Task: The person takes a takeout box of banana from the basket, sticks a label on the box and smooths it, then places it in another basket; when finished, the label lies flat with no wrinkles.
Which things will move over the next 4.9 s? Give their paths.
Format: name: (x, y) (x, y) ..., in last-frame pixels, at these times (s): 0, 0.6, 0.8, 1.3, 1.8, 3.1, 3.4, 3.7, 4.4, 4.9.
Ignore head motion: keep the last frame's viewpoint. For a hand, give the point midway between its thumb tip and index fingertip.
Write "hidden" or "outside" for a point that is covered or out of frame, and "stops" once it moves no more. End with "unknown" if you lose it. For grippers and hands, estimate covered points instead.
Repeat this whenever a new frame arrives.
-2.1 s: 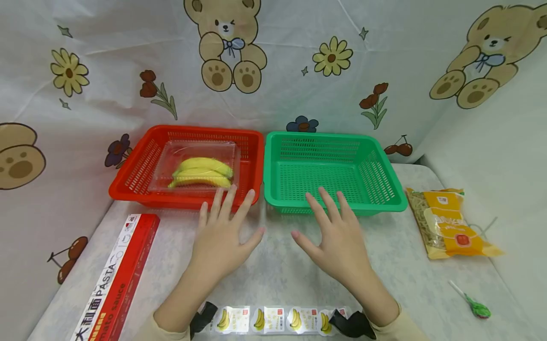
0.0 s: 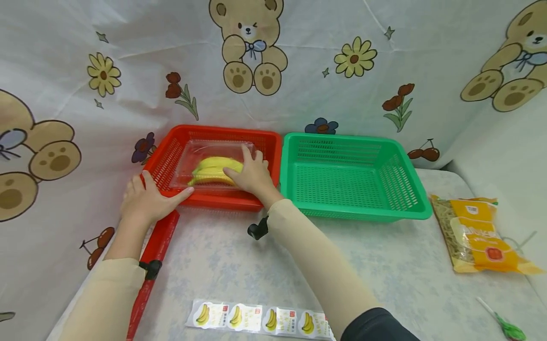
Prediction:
clear plastic box of bananas: (214, 167) (213, 167) (214, 166) (214, 163) (218, 156) (226, 151) (230, 153) (240, 158) (250, 163) (253, 167)
left hand: (167, 180) (168, 180) (168, 181) (168, 181) (168, 181) (168, 182) (168, 181) (158, 166) (210, 163) (218, 164)
right hand: (236, 156) (237, 157) (238, 156) (239, 152) (241, 146) (259, 138) (265, 140) (274, 145) (288, 153) (288, 158)

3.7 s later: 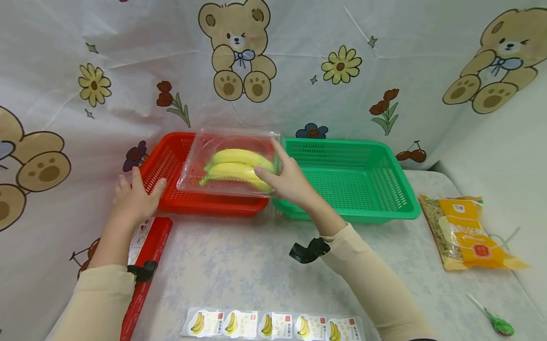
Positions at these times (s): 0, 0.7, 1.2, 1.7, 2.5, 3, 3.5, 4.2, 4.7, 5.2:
clear plastic box of bananas: (231, 163) (241, 168) (244, 172) (245, 174) (246, 187) (249, 202) (253, 223) (260, 243) (263, 256) (267, 259)
left hand: (150, 173) (202, 168) (209, 170) (210, 171) (212, 186) (216, 203) (221, 222) (228, 248) (233, 257) (238, 262)
right hand: (265, 150) (278, 158) (278, 162) (280, 164) (281, 187) (285, 205) (290, 228) (300, 251) (303, 261) (305, 264)

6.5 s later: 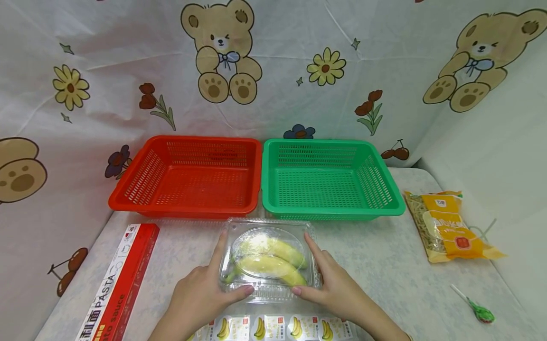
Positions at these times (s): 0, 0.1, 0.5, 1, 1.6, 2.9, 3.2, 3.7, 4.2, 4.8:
left hand: (243, 261) (243, 260) (245, 257) (245, 256) (247, 256) (298, 297) (327, 336) (332, 330) stops
right hand: (302, 261) (302, 260) (303, 259) (305, 258) (308, 256) (335, 268) (346, 285) (349, 318) (346, 331) (343, 331)

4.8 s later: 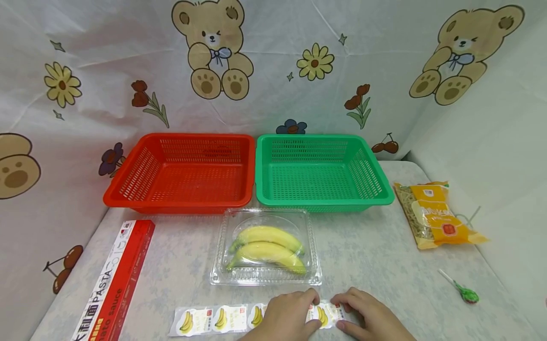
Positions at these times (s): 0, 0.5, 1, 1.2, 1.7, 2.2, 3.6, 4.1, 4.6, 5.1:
white banana label sticker: (330, 314) (330, 316) (329, 314) (329, 313) (328, 313) (337, 315) (336, 293) (318, 274) (294, 250) (274, 236)
left hand: (324, 318) (324, 320) (324, 321) (325, 320) (325, 317) (337, 319) (332, 300) (315, 280) (291, 258) (269, 241)
right hand: (337, 316) (337, 319) (337, 316) (338, 316) (340, 317) (352, 317) (352, 297) (330, 280) (306, 257) (284, 241)

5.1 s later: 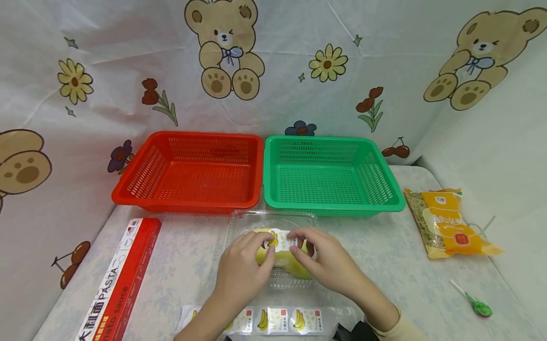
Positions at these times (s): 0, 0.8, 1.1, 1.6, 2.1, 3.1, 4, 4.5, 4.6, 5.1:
left hand: (276, 245) (269, 236) (269, 237) (269, 238) (268, 241) (264, 243) (262, 248) (252, 242) (248, 240) (246, 242)
right hand: (292, 246) (283, 241) (282, 242) (281, 242) (283, 242) (289, 244) (289, 249) (322, 225) (335, 218) (383, 191)

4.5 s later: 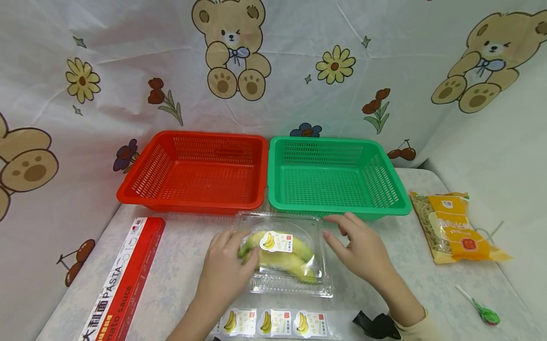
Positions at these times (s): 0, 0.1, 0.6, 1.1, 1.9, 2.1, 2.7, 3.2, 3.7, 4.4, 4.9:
clear plastic box of bananas: (279, 255) (279, 255) (279, 255) (279, 255) (279, 255) (278, 254) (277, 258) (280, 267) (294, 272) (320, 241) (334, 206)
white banana label sticker: (277, 242) (277, 242) (277, 242) (277, 242) (276, 243) (275, 243) (275, 248) (278, 258) (290, 261) (310, 227) (321, 193)
left hand: (256, 243) (253, 241) (251, 244) (248, 245) (249, 247) (247, 248) (245, 253) (244, 266) (250, 265) (269, 231) (283, 200)
right hand: (327, 228) (340, 220) (389, 194) (401, 191) (399, 191) (400, 191) stops

